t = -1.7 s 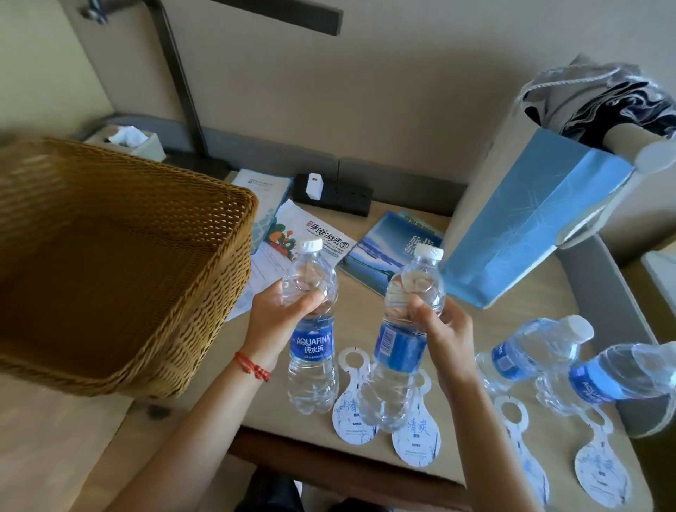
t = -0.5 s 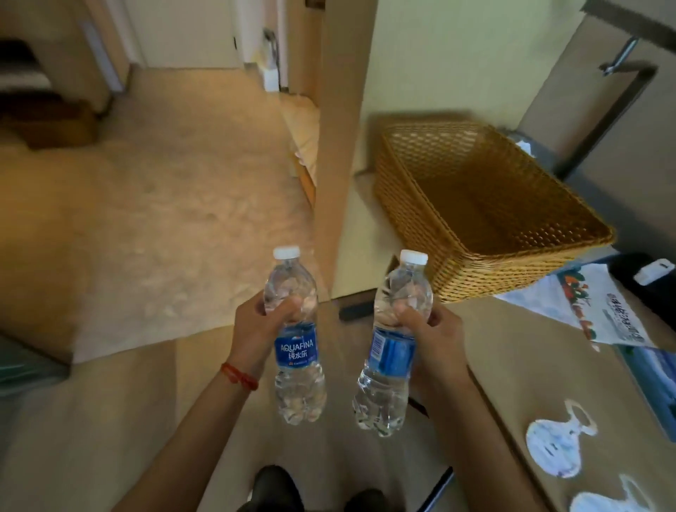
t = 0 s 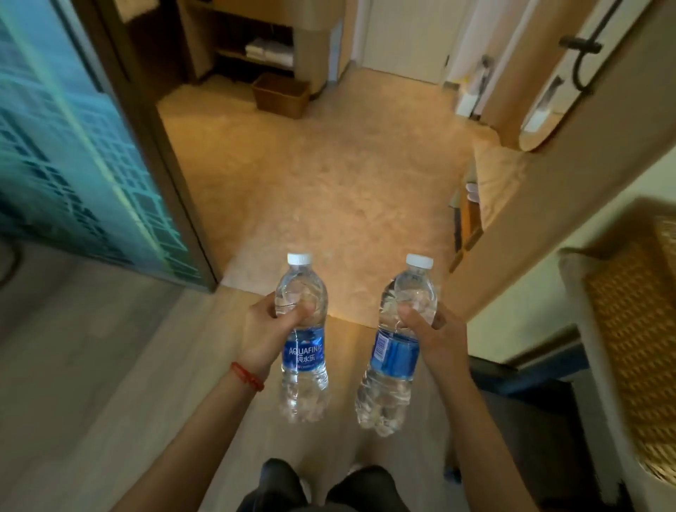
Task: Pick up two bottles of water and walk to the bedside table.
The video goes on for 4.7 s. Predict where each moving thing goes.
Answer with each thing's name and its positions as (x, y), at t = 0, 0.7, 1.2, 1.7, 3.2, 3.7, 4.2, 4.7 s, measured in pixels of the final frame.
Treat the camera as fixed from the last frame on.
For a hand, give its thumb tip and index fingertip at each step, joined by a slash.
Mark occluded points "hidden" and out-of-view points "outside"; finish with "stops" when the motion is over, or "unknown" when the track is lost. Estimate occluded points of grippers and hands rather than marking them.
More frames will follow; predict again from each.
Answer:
clear water bottle with blue label: (302, 340) (126, 393) outside hidden hidden hidden hidden hidden
clear water bottle with blue label: (398, 346) (217, 295) (71, 447) outside hidden hidden hidden hidden
left hand: (315, 301)/(309, 296) (93, 358)/(88, 360) outside unknown
right hand: (397, 308)/(405, 303) (186, 271)/(189, 272) outside/(23, 442) unknown

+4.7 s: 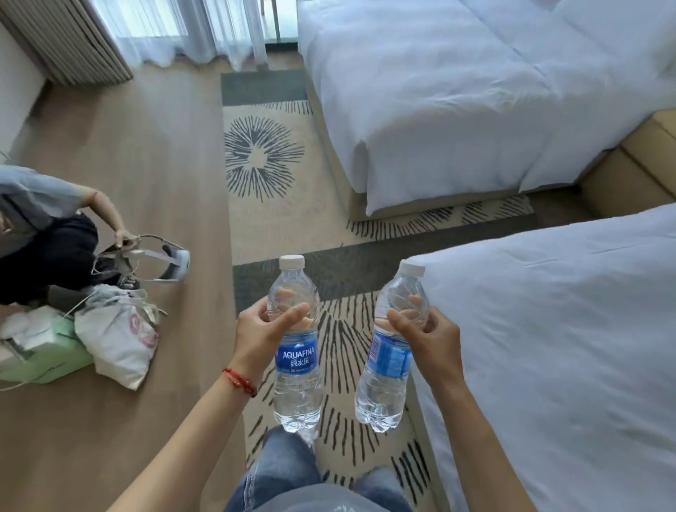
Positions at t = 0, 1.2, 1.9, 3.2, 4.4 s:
clear water bottle with blue label: (296, 346) (385, 91) (485, 67) (675, 42) outside
clear water bottle with blue label: (393, 348) (433, 98) (526, 83) outside outside
left hand: (305, 310)/(300, 302) (399, 60)/(394, 66) (510, 47)/(508, 45) outside outside
right hand: (392, 317)/(398, 310) (438, 74)/(443, 82) (544, 62)/(546, 71) outside outside

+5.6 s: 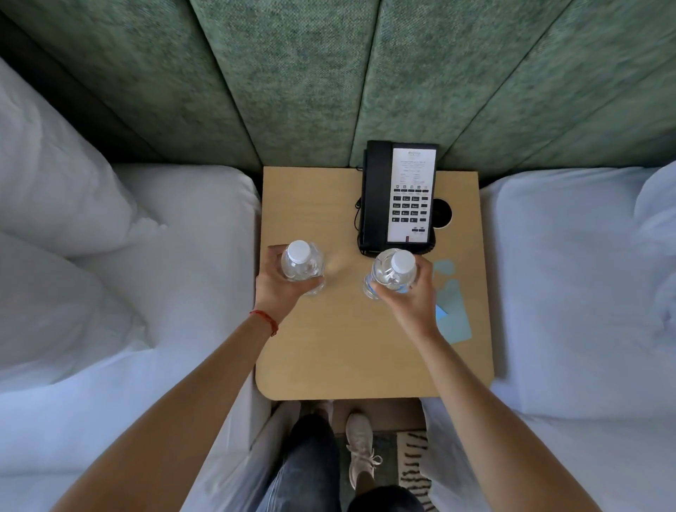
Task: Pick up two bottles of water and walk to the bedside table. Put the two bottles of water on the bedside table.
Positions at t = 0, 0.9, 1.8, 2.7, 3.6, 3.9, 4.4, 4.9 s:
clear water bottle with blue label: (303, 266) (306, 281) (306, 281) hidden hidden hidden hidden hidden
clear water bottle with blue label: (390, 274) (390, 291) (390, 291) hidden hidden hidden hidden hidden
left hand: (324, 279)/(295, 250) (317, 310)/(278, 275) outside outside outside outside outside unknown
right hand: (373, 285)/(403, 263) (383, 314)/(411, 297) outside outside outside outside outside unknown

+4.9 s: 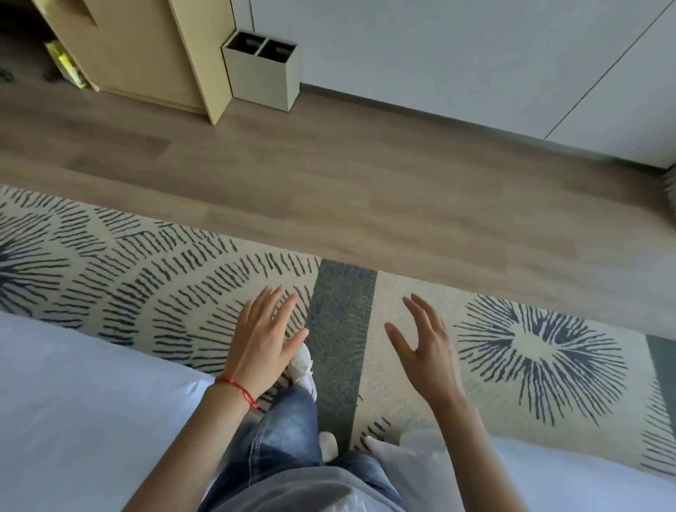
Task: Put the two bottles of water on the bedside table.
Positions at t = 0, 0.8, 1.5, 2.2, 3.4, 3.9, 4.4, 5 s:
left hand: (307, 326)/(291, 305) (208, 147)/(191, 133) (8, 75)/outside outside outside outside outside outside
right hand: (387, 324)/(403, 296) (261, 119)/(266, 106) (80, 54)/(70, 46) outside outside outside outside outside

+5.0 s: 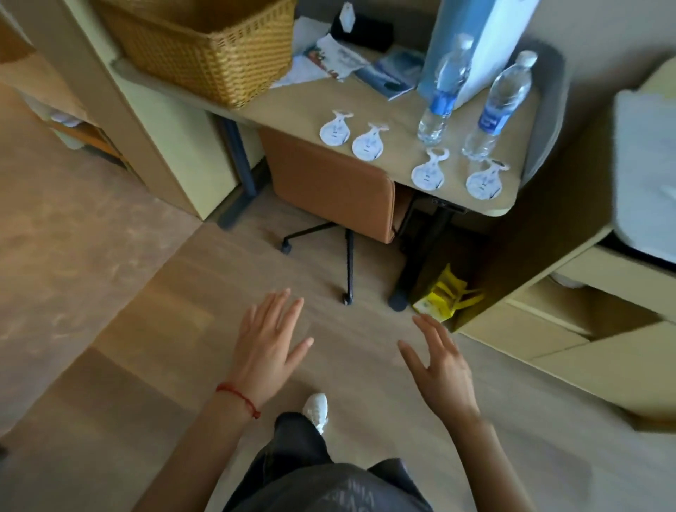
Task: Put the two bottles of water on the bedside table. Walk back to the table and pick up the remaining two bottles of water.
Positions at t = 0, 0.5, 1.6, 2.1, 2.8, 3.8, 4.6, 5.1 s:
clear water bottle with blue label: (445, 92) (445, 92) (445, 92) (439, 98) (445, 106) (426, 174) (608, 323) outside
clear water bottle with blue label: (499, 108) (499, 108) (499, 108) (498, 106) (515, 116) (512, 233) (672, 487) outside
left hand: (312, 335)/(296, 303) (385, 221)/(376, 205) (453, 85)/(436, 62) (459, 89)/(445, 66) (464, 77)/(462, 66) (449, 141)/(450, 141) outside outside
right hand: (398, 343)/(412, 315) (450, 245)/(466, 231) (501, 91)/(524, 82) (490, 95)/(515, 81) (520, 96)/(535, 80) (516, 211)/(543, 202) outside outside

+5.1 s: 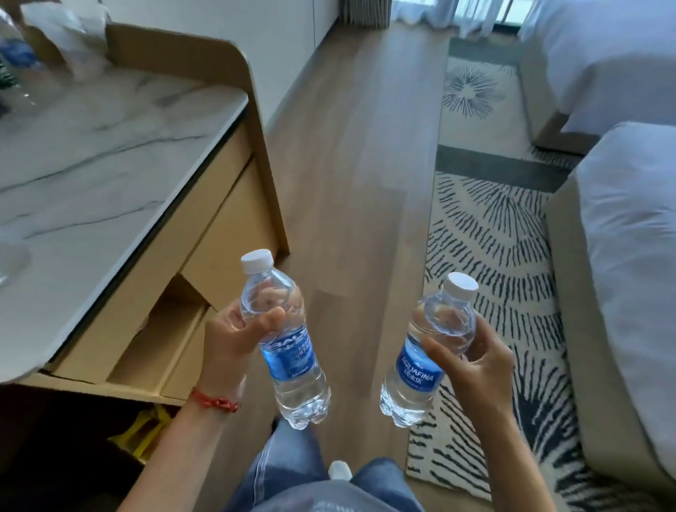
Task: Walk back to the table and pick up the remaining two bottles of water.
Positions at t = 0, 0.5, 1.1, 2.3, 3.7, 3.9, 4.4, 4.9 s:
clear water bottle with blue label: (283, 342) (333, 165) (412, 67) outside outside outside outside outside
clear water bottle with blue label: (427, 352) (417, 185) (464, 85) outside outside outside outside outside
left hand: (283, 317)/(282, 297) (341, 153)/(338, 139) (421, 56)/(415, 53) outside outside outside outside outside
right hand: (418, 346)/(435, 317) (408, 178)/(427, 163) (459, 80)/(471, 70) outside outside outside outside outside

